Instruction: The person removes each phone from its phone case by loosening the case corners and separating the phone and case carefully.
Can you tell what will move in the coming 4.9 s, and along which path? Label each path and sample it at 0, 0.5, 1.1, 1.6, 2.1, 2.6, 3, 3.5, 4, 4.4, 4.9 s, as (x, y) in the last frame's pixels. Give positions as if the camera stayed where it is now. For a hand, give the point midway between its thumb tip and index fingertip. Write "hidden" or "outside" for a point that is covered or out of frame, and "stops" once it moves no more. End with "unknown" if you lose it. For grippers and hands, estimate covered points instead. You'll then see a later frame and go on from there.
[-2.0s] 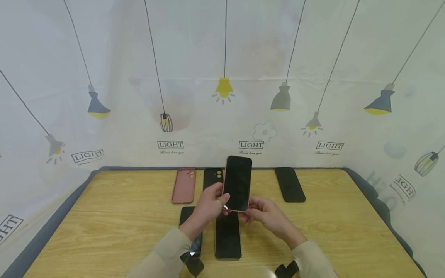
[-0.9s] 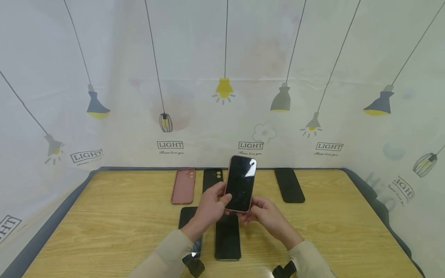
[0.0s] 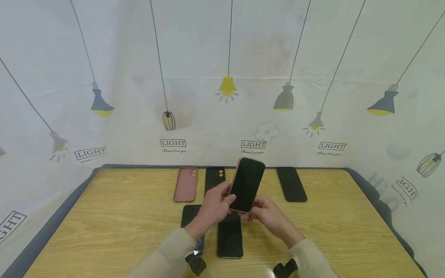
black smartphone: (247, 185) (245, 185) (242, 184) (242, 185) (240, 185) (239, 185) (242, 187) (242, 187) (245, 189) (248, 189) (256, 190)
pink phone case: (246, 185) (244, 185) (242, 184) (241, 185) (240, 185) (239, 186) stops
right hand: (243, 202) (247, 205) (243, 204) (243, 203) (244, 202) (250, 203) (249, 204) (248, 203) (249, 201) (254, 201) (262, 200)

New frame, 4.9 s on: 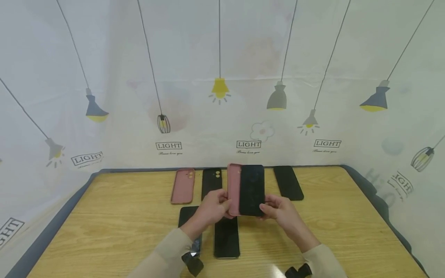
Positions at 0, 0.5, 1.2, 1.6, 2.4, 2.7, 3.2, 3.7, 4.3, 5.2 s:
black smartphone: (252, 190) (258, 193) (263, 202) (264, 211) (264, 225) (264, 227) (265, 230) stops
pink phone case: (234, 189) (236, 187) (238, 178) (239, 174) (240, 172) (241, 172) (241, 172) (240, 175) (241, 176) (241, 180)
left hand: (233, 198) (232, 195) (233, 185) (234, 181) (235, 178) (235, 178) (235, 179) (235, 181) (235, 182) (237, 187)
right hand: (258, 200) (264, 203) (270, 214) (270, 222) (270, 234) (271, 237) (271, 240) (275, 243) (279, 240) (274, 209)

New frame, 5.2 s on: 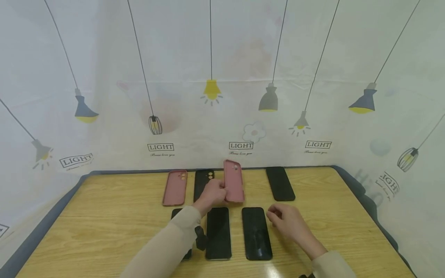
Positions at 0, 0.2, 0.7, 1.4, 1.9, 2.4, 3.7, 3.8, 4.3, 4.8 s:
left hand: (229, 189) (230, 190) (230, 191) (228, 192) (227, 193) (230, 191) (240, 190) (240, 190) (241, 191) (242, 193)
right hand: (266, 210) (265, 209) (263, 205) (265, 200) (267, 199) (269, 197) (281, 189) (282, 188) (283, 185) (280, 190)

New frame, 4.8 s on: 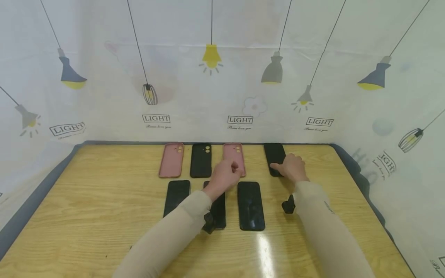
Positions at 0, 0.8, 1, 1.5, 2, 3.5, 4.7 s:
black smartphone: (275, 159) (277, 159) (276, 158) (274, 158) (271, 159) (251, 170) (250, 178)
black phone case: (275, 159) (277, 159) (276, 158) (274, 158) (271, 159) (251, 170) (250, 178)
left hand: (239, 167) (239, 169) (239, 170) (239, 171) (240, 172) (245, 182) (242, 189)
right hand: (276, 166) (278, 164) (281, 160) (278, 159) (274, 162) (257, 173) (261, 158)

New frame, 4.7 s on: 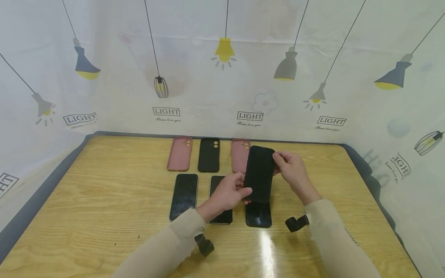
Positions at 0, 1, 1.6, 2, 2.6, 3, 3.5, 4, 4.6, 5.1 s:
black smartphone: (259, 175) (260, 175) (260, 175) (261, 175) (257, 173) (254, 168) stops
black phone case: (259, 175) (260, 175) (260, 175) (261, 175) (257, 173) (254, 168) stops
left hand: (250, 185) (248, 186) (247, 186) (249, 186) (246, 183) (245, 179) (244, 176) (245, 175) stops
right hand: (270, 155) (273, 157) (272, 157) (272, 158) (268, 156) (262, 165) (259, 182) stops

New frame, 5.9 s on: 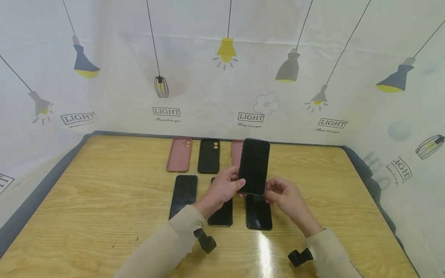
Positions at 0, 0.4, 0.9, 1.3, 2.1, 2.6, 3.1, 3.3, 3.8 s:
black smartphone: (254, 167) (256, 167) (257, 170) (258, 171) (275, 170) (283, 175) (290, 182) (292, 185) (294, 198)
black phone case: (254, 167) (256, 167) (256, 170) (255, 171) (253, 169) (257, 166) (260, 160) (262, 157) (265, 153)
left hand: (245, 176) (246, 177) (246, 180) (247, 182) (246, 181) (250, 179) (253, 172) (254, 170) (258, 166)
right hand: (263, 189) (263, 190) (262, 190) (263, 190) (280, 187) (289, 192) (295, 197) (297, 200) (300, 212)

